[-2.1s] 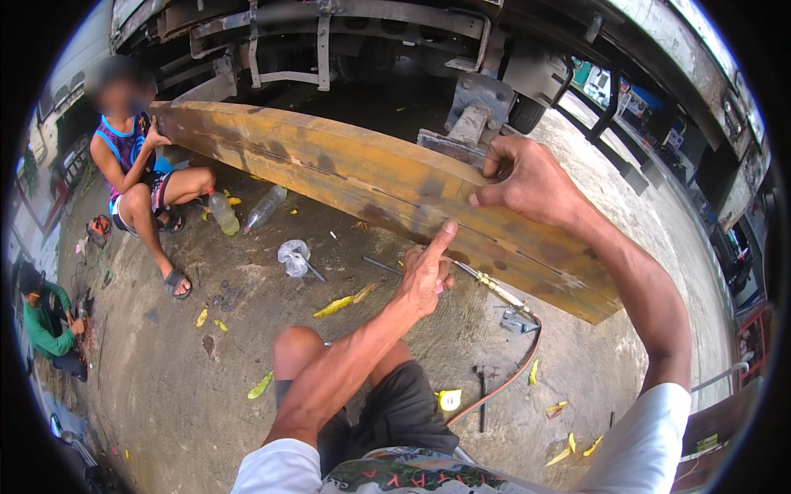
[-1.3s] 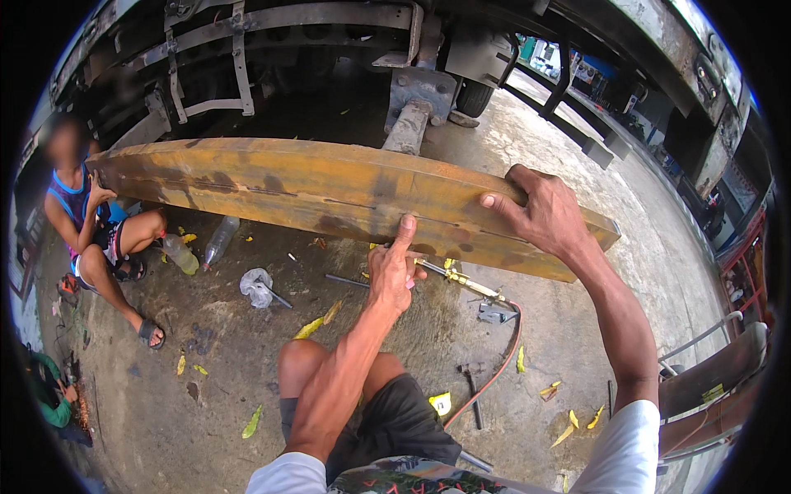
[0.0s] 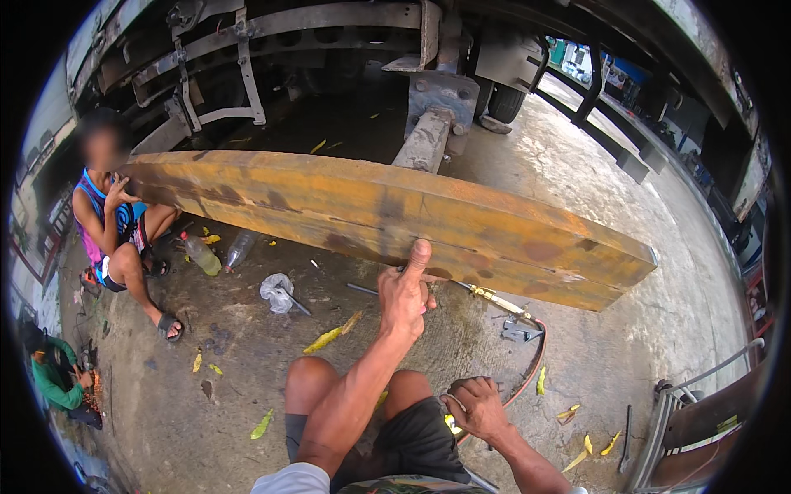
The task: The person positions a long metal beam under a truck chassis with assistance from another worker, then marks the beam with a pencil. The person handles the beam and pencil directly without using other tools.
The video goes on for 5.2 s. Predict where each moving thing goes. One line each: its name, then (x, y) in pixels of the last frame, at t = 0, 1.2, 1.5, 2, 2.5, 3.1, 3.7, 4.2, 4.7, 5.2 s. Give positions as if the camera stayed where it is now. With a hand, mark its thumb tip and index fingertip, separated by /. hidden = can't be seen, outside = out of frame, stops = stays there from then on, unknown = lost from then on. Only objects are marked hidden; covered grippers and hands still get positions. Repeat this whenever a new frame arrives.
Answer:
long rusty yellow metal beam: (358, 206) (341, 204) (342, 202) (350, 209) (356, 210) stops
right hand: (446, 403)/(452, 396) (404, 453)/(406, 430) (404, 453)/(407, 429) (402, 451)/(404, 429) (402, 452)/(404, 428) (467, 390)/(470, 374) (567, 244)/(599, 237) (563, 244)/(595, 233) (475, 230)/(523, 222) (484, 219)/(531, 216)

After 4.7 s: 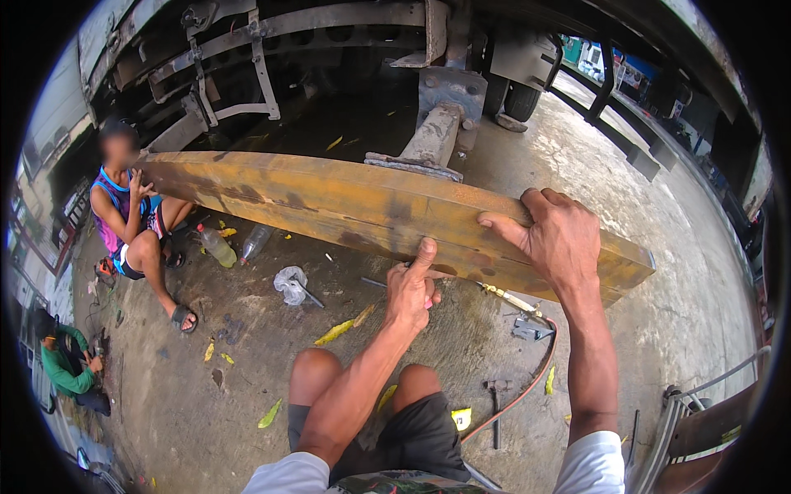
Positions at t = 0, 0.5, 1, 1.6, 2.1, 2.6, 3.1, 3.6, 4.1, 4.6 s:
long rusty yellow metal beam: (371, 207) (375, 204) (367, 205) (340, 204) (338, 203) (354, 208) stops
left hand: (430, 240)/(440, 262) (436, 235)/(446, 259) (423, 235)/(433, 259) (391, 226)/(408, 249) (382, 226)/(402, 250) (399, 233)/(415, 259) (400, 228)/(416, 255) (396, 231)/(416, 255) (395, 232)/(416, 257) (398, 234)/(413, 266)
right hand: (484, 223)/(532, 216) (492, 211)/(540, 210) (478, 215)/(527, 211) (449, 211)/(500, 197) (493, 233)/(533, 196) (572, 284)/(600, 268) (580, 278)/(603, 264) (579, 281)/(601, 265) (576, 282)/(607, 264) (579, 279)/(614, 264)

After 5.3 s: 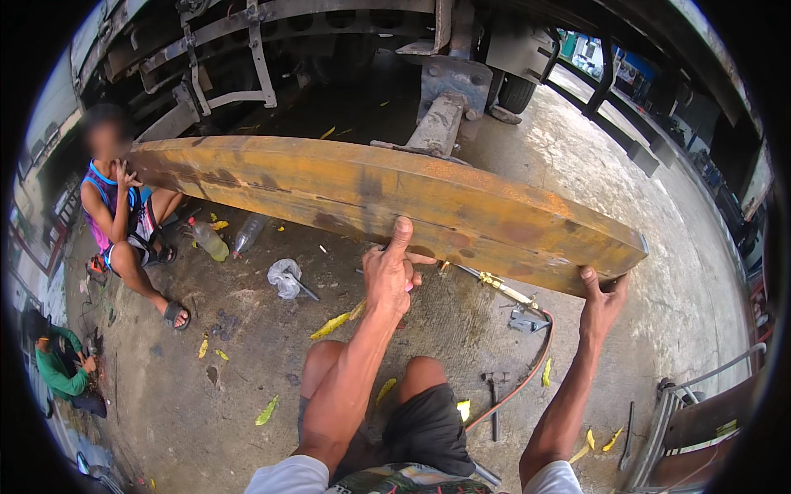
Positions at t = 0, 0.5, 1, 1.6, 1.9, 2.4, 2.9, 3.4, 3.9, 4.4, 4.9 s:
long rusty yellow metal beam: (353, 191) (356, 189) (351, 190) (353, 184) (355, 178) (365, 175) (349, 195) (350, 192) (350, 183) (353, 181) (343, 180)
left hand: (404, 218)/(417, 249) (402, 220)/(408, 244) (403, 222)/(398, 252) (412, 218)/(414, 240) (409, 217)/(412, 244) (407, 217)/(408, 249) (392, 218)/(400, 244) (396, 221)/(397, 247) (400, 220)/(399, 250) (400, 220)/(399, 251) (465, 291)/(448, 302)
right hand: (583, 264)/(611, 251) (579, 264)/(608, 250) (589, 261)/(600, 251) (554, 235)/(599, 197) (538, 232)/(596, 219) (541, 232)/(594, 223) (528, 236)/(584, 232) (528, 231)/(584, 227) (531, 229)/(589, 222) (530, 229)/(587, 223) (526, 228)/(582, 221)

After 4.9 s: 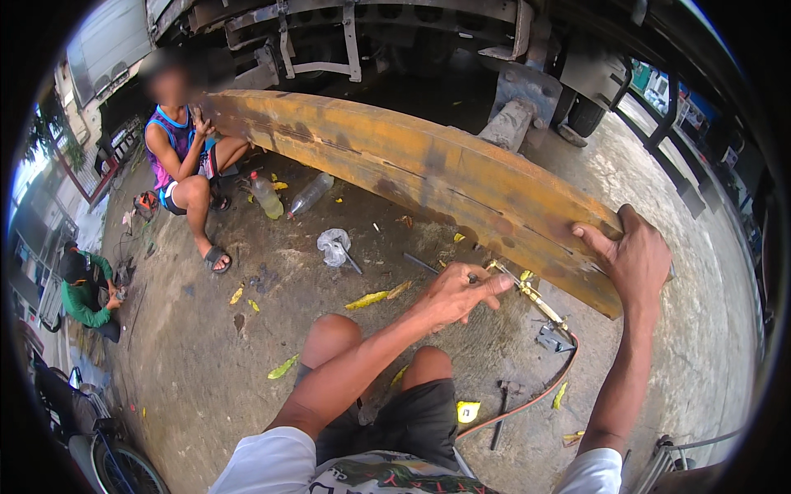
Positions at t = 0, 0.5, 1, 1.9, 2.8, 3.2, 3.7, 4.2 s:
long rusty yellow metal beam: (410, 162) (408, 162) (419, 180) (370, 182) (384, 183) stops
left hand: (505, 279)/(487, 291) (353, 372)/(335, 348) (329, 388)/(323, 374) (345, 468)/(335, 458) (217, 483)/(206, 487) (353, 241)/(348, 265) (419, 261)/(405, 278) (252, 398)/(239, 398)
right hand: (571, 230)/(623, 237) (570, 228)/(620, 235) (581, 251)/(633, 251) (577, 281)/(612, 264) outside outside outside unknown

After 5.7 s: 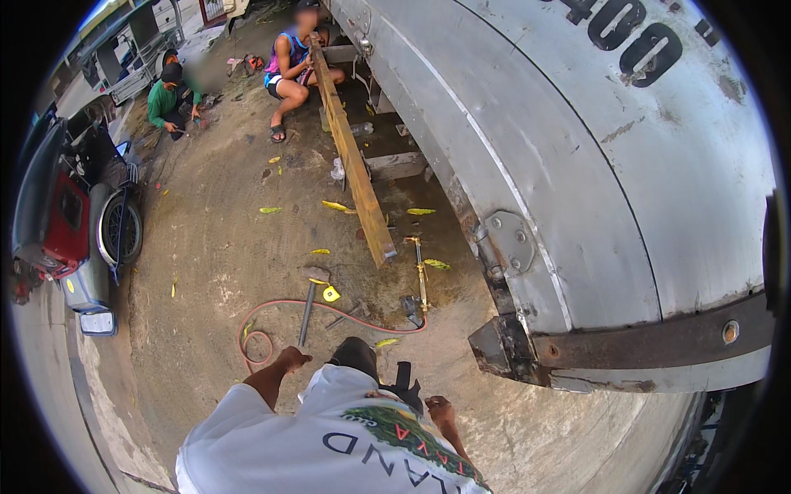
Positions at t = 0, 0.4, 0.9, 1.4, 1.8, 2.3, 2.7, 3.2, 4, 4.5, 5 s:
left hand: (311, 357)/(297, 364) (333, 354)/(329, 360) (380, 372)/(376, 375) (402, 365)/(396, 370) (415, 346)/(407, 343) (416, 361)/(415, 357) (398, 358)/(402, 352) (390, 344)/(388, 342) (365, 282)/(355, 270) (382, 264)/(364, 245) (379, 259)/(370, 244)
right hand: (425, 400)/(427, 400) (444, 397)/(446, 395) (463, 403)/(465, 400) (448, 402)/(456, 398) (446, 374)/(454, 372) (423, 325)/(427, 323) (395, 288)/(399, 288) (365, 256)/(367, 257) (384, 243)/(383, 246) (371, 246)/(369, 248) (377, 241)/(376, 244)

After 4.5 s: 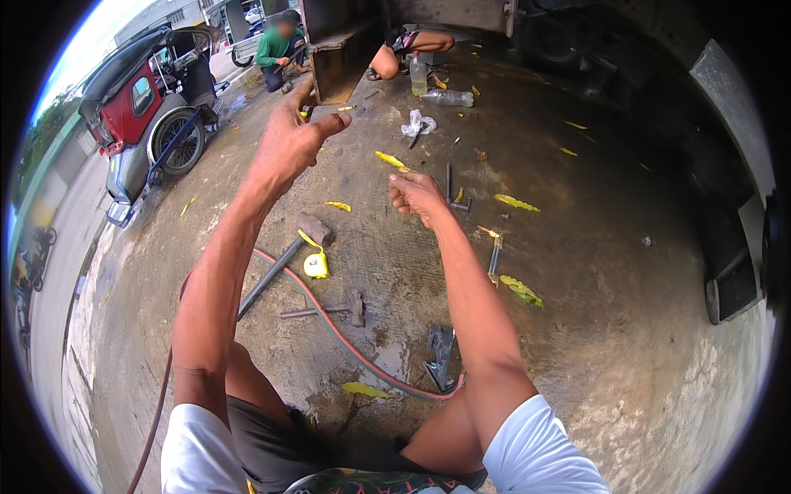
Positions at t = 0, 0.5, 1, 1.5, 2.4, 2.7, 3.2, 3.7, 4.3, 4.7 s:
left hand: (348, 120)/(329, 80) (354, 121)/(344, 84) (360, 108)/(349, 87) (359, 106)/(344, 86) (359, 106)/(345, 78) (364, 108)/(348, 82) (370, 104)/(347, 86) (369, 103)/(346, 85) (368, 109)/(343, 82) (371, 112)/(346, 81)
right hand: (392, 176)/(391, 186) (406, 167)/(406, 179) (408, 164)/(409, 175) (397, 140)/(397, 155) (389, 99)/(366, 118) (387, 98)/(362, 117) (385, 91)/(357, 100) (385, 89)/(359, 98) (394, 83)/(360, 93) (394, 87)/(364, 111)

